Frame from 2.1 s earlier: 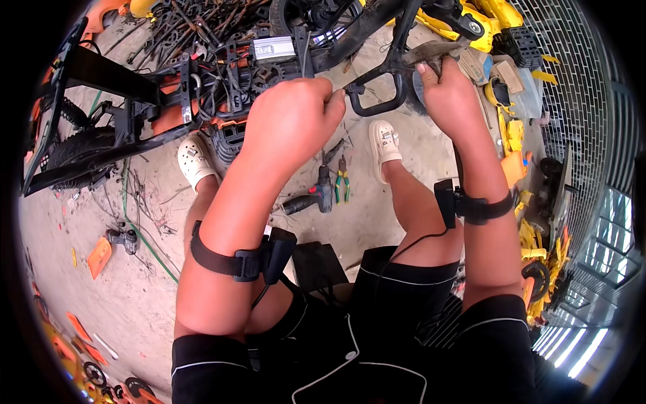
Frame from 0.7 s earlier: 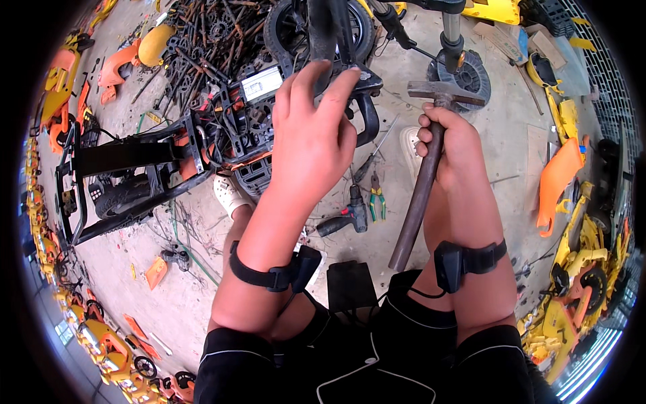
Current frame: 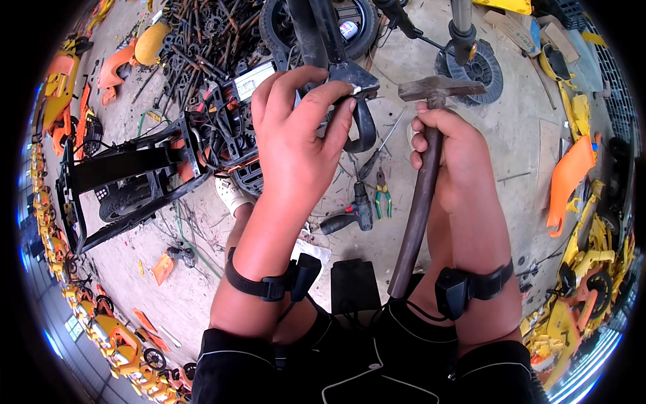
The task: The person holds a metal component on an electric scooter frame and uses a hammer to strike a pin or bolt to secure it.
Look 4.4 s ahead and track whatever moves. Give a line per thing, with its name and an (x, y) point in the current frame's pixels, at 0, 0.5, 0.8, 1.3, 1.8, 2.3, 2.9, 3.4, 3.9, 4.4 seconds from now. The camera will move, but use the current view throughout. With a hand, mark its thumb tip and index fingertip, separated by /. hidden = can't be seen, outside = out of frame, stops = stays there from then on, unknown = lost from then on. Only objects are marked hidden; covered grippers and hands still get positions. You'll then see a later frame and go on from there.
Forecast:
hammer with brown handle: (430, 157) (429, 138) (426, 132) (430, 130) (439, 112) (431, 114) (439, 120) (442, 124) (500, 90) (478, 97)
small silver metal fastener: (355, 90) (343, 78) (343, 78) (345, 80) (349, 79) hidden hidden hidden hidden hidden
left hand: (344, 103)/(343, 86) (337, 89)/(329, 84) (335, 89)/(324, 86) (338, 82)/(323, 75) (288, 122)/(281, 109) (201, 135)/(203, 129) (175, 140)/(178, 131) (178, 137)/(181, 130) (183, 139)/(183, 133) (192, 139)/(194, 130)
right hand: (424, 110)/(420, 110) (418, 101)/(418, 94) (412, 98)/(412, 91) (416, 91)/(414, 82) (409, 88)/(425, 78) (384, 89)/(418, 95) (388, 85)/(418, 78) (393, 88)/(426, 79) (426, 18)/(466, 27) (403, 43)/(448, 49)

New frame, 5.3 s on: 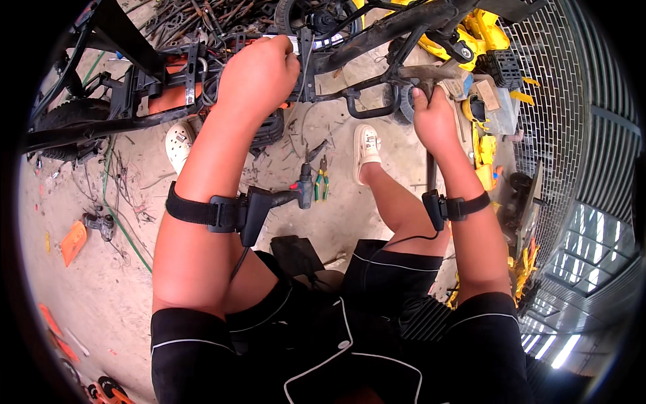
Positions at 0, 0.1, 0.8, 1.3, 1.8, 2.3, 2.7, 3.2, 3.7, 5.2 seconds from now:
hammer with brown handle: (430, 116) (434, 113) (440, 106) (449, 112) (463, 108) (440, 114) (442, 114) (473, 104) (437, 115) (448, 114)
left hand: (289, 56)/(282, 54) (285, 58)/(277, 54) (290, 59)/(283, 57) (291, 61)/(284, 59) (293, 65)/(286, 63) (301, 72)/(294, 68) (302, 73)/(295, 69) (298, 75)/(290, 70) (301, 79)/(292, 71) (303, 84)/(295, 72)
right hand: (418, 84)/(430, 92) (413, 83)/(425, 89) (420, 77)/(432, 85) (431, 79)/(445, 85) (452, 66)/(451, 79) (418, 81)/(427, 96) (432, 82)/(444, 86) (459, 60)/(460, 75) (417, 80)/(423, 95) (431, 80)/(438, 91)

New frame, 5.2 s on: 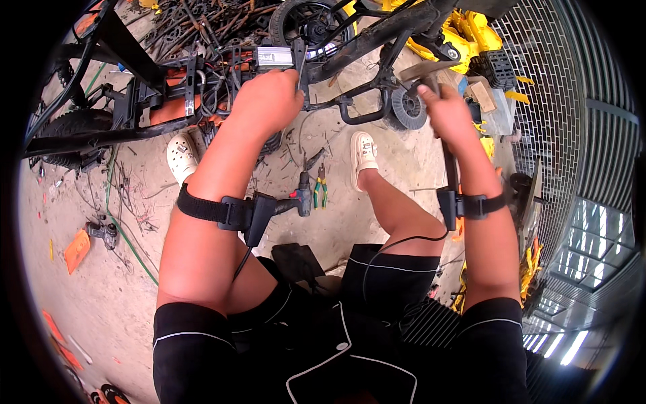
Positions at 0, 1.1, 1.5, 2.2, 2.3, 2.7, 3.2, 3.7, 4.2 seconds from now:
hammer with brown handle: (439, 117) (426, 121) (429, 125) (391, 146) (395, 148) (398, 147) (395, 143) (398, 138) (421, 114)
small silver metal fastener: hidden hidden hidden (394, 79) (394, 79) hidden hidden hidden (396, 94)
left hand: (297, 94)/(289, 83) (296, 100)/(289, 88) (294, 98)/(288, 87) (381, 106)/(394, 85) (384, 107)/(395, 85) (390, 106)/(396, 88) (384, 99)/(389, 83) (380, 83)/(382, 74) (391, 94)/(385, 85)
right hand: (420, 84)/(428, 95) (417, 86)/(429, 91) (418, 92)/(421, 107) (398, 118)/(395, 118) (401, 122)/(397, 120) (402, 123)/(399, 121) (399, 119)/(395, 116) (403, 115)/(398, 111) (408, 102)/(414, 98)

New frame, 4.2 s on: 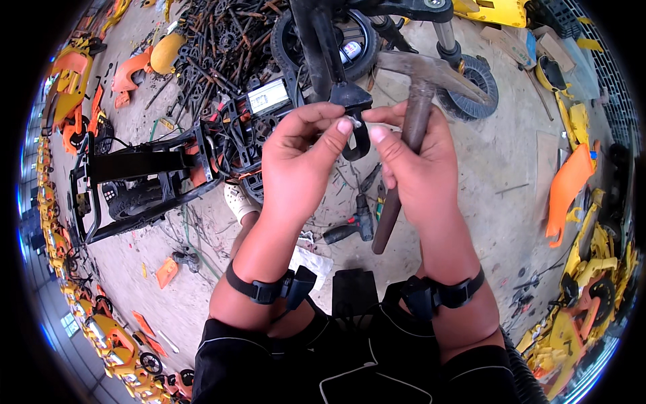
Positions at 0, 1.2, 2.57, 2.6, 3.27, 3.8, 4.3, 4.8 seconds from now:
hammer with brown handle: (412, 136) (392, 149) (395, 138) (394, 138) (392, 131) (393, 122) (395, 120) (404, 122)
small silver metal fastener: (354, 122) (352, 146) (354, 134) (354, 133) (352, 127) (348, 121) (349, 121) (355, 120)
left hand: (345, 125)/(338, 112) (349, 158)/(345, 136) (345, 142)/(346, 131) (344, 142)/(346, 131) (338, 133)/(341, 125) (331, 126)/(338, 125) (338, 126)/(337, 126) (352, 133)/(344, 117)
right hand: (377, 128)/(396, 110) (363, 141)/(375, 118) (364, 131)/(379, 107) (364, 130)/(379, 107) (364, 122)/(374, 102) (358, 116)/(375, 92) (357, 119)/(375, 95) (368, 114)/(391, 92)

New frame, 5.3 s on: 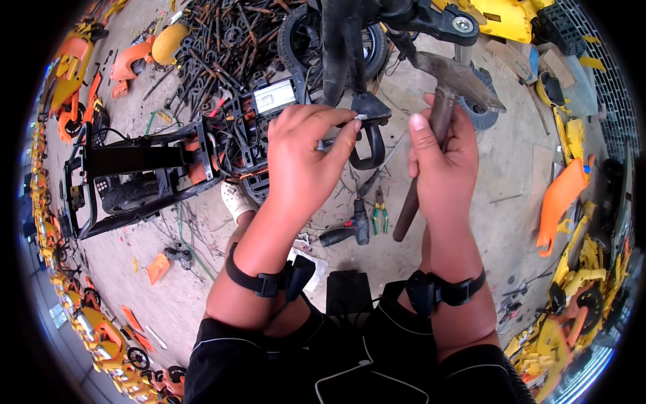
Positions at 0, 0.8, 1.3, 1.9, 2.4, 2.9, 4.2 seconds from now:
hammer with brown handle: (436, 136) (425, 140) (420, 143) (424, 140) (432, 137) (423, 140) (426, 138)
small silver metal fastener: (360, 117) (370, 108) hidden hidden hidden hidden hidden
left hand: (353, 128)/(349, 118) (361, 115)/(354, 109) (358, 116)/(357, 112) (361, 114)/(358, 106) (357, 117)/(360, 107) (361, 115)/(362, 105) (366, 117)/(363, 111)
right hand: (414, 117)/(427, 98) (406, 146)/(418, 119) (403, 149)/(418, 122) (407, 145)/(421, 119) stops

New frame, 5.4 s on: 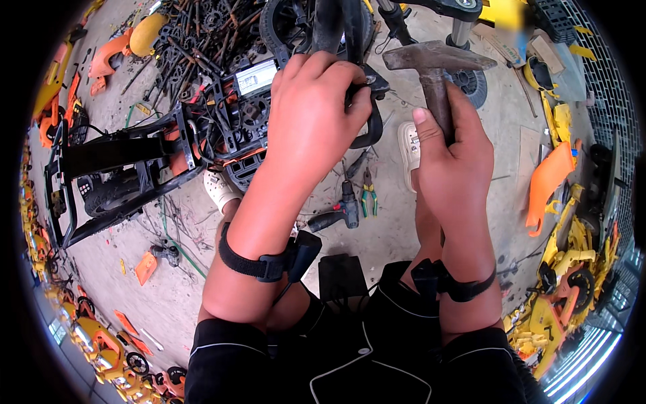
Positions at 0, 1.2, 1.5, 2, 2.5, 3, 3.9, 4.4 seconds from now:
hammer with brown handle: (439, 109) (433, 118) (429, 118) (419, 115) (417, 115) (432, 105) (441, 102) (422, 105)
left hand: (358, 92)/(358, 83) (364, 92)/(363, 73) (363, 90)/(360, 81) (359, 93)/(359, 79) (356, 108)/(360, 88) stops
right hand: (419, 112)/(433, 86) (410, 121)/(428, 94) (406, 123)/(426, 94) (401, 118)/(414, 86) (402, 122)/(413, 89) (410, 112)/(420, 80) (414, 113)/(426, 83) (408, 114)/(416, 88)

